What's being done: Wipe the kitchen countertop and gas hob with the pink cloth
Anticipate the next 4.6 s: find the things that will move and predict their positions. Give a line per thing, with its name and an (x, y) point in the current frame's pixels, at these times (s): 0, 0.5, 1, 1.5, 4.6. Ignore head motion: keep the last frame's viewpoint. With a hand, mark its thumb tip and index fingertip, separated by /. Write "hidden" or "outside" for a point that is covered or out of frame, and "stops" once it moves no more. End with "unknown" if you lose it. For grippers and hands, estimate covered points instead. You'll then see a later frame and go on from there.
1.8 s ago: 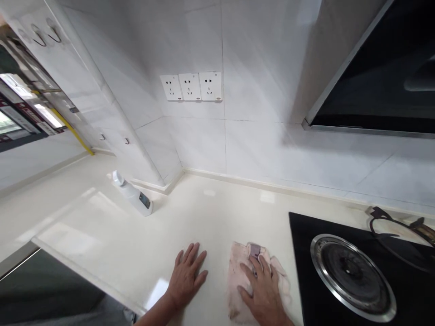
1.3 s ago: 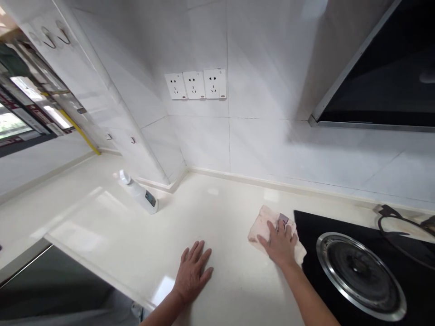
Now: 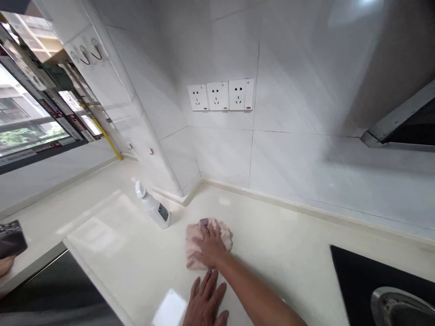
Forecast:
pink cloth: (207, 243) (295, 233) (253, 309) (354, 255) hidden
left hand: (222, 310)/(225, 285) (222, 307)/(226, 284) (218, 301)/(224, 282) (220, 298)/(226, 280) (223, 307)/(227, 285)
right hand: (193, 254)/(194, 238) (283, 228)/(286, 222) outside/(234, 306) (349, 249)/(354, 244) unknown

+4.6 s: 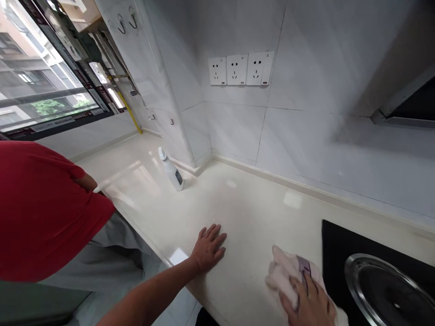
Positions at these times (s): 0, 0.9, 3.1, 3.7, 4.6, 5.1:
pink cloth: hidden (301, 265) (197, 221) (215, 254) (169, 244) (229, 308)
left hand: (221, 249)/(225, 236) (220, 244)/(225, 234) (206, 226)/(204, 212) (219, 271)/(223, 250) (177, 248)/(175, 236) outside/(238, 297)

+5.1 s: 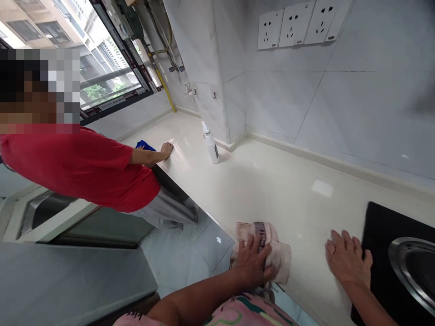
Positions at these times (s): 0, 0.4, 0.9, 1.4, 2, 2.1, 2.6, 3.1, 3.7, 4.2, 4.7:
pink cloth: (262, 252) (289, 261) (273, 252) (260, 245) outside outside (359, 285) (342, 273) (358, 219) outside outside
left hand: (274, 271)/(270, 246) (296, 286)/(295, 254) (240, 211)/(241, 205) (237, 207)/(239, 206) (240, 209)/(241, 203) (240, 209)/(241, 203) (240, 208)/(240, 203) (239, 209)/(240, 202) (267, 204)/(266, 197) stops
right hand: (330, 246)/(333, 233) (332, 241)/(332, 231) (251, 261)/(253, 241) (242, 258)/(248, 233) outside outside (337, 272)/(349, 269) (330, 259)/(339, 258) (352, 210)/(356, 204) (421, 214)/(427, 210) (429, 227)/(421, 216)

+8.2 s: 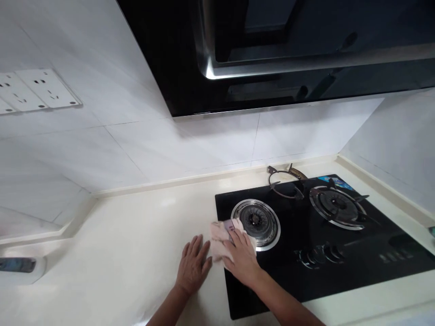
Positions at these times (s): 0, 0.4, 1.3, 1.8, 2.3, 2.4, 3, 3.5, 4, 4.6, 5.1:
pink cloth: (231, 241) (282, 252) (238, 209) (271, 259) (248, 260) (233, 241) (258, 275) (289, 233) (253, 272) (216, 220) (236, 284)
right hand: (225, 258)/(224, 244) (276, 251)/(276, 241) (228, 214)/(227, 207) (259, 264)/(256, 253) (230, 275)/(229, 260) (217, 253)/(219, 241) (245, 290)/(242, 274) (273, 236)/(281, 227) (238, 287)/(235, 272) (198, 226)/(203, 216) (230, 308)/(226, 288)

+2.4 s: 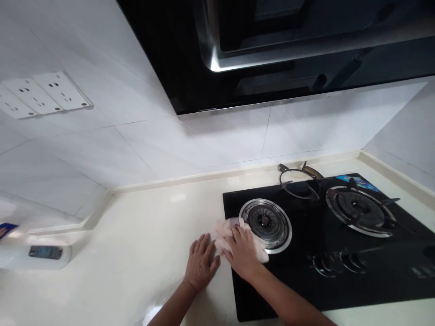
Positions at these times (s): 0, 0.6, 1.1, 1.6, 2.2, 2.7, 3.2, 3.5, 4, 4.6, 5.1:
pink cloth: (241, 241) (266, 277) (302, 236) (261, 274) (223, 219) (243, 284) (333, 301) (335, 305) (231, 303) (212, 284) (210, 225)
left hand: (215, 256)/(216, 242) (214, 255)/(215, 241) (214, 254)/(215, 240) (214, 255)/(215, 241) (215, 257)/(214, 239) (209, 255)/(212, 244) (210, 253)/(213, 242) (210, 253)/(215, 241) (195, 275)/(200, 260) (228, 320)/(225, 280) (226, 237)/(223, 220)
right hand: (225, 252)/(226, 240) (253, 291)/(250, 275) (284, 238)/(292, 229) (246, 288)/(242, 272) (205, 224)/(211, 214) (237, 308)/(233, 288) (334, 319)/(330, 299) (321, 307)/(336, 297) (210, 312)/(215, 289) (262, 268)/(265, 256) (260, 270)/(264, 253)

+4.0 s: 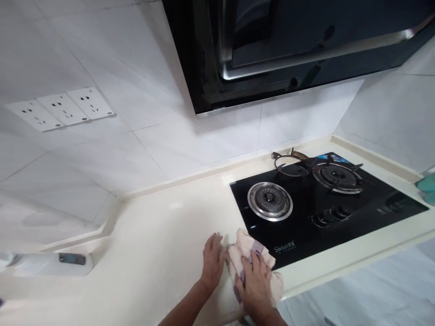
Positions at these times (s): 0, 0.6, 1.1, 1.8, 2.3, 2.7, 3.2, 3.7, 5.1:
pink cloth: (254, 266) (235, 255) (223, 210) (236, 235) (228, 218) (211, 198) (164, 230) (212, 216) (228, 262)
left hand: (220, 250)/(221, 238) (254, 279)/(246, 249) (240, 216)/(234, 204) (253, 248)/(247, 230) (241, 223)/(237, 210) (219, 198)/(214, 189) (171, 223)/(163, 219) (225, 214)/(219, 206) (243, 274)/(240, 256)
right hand: (239, 277)/(239, 259) (275, 232)/(274, 224) (273, 235)/(274, 223) stops

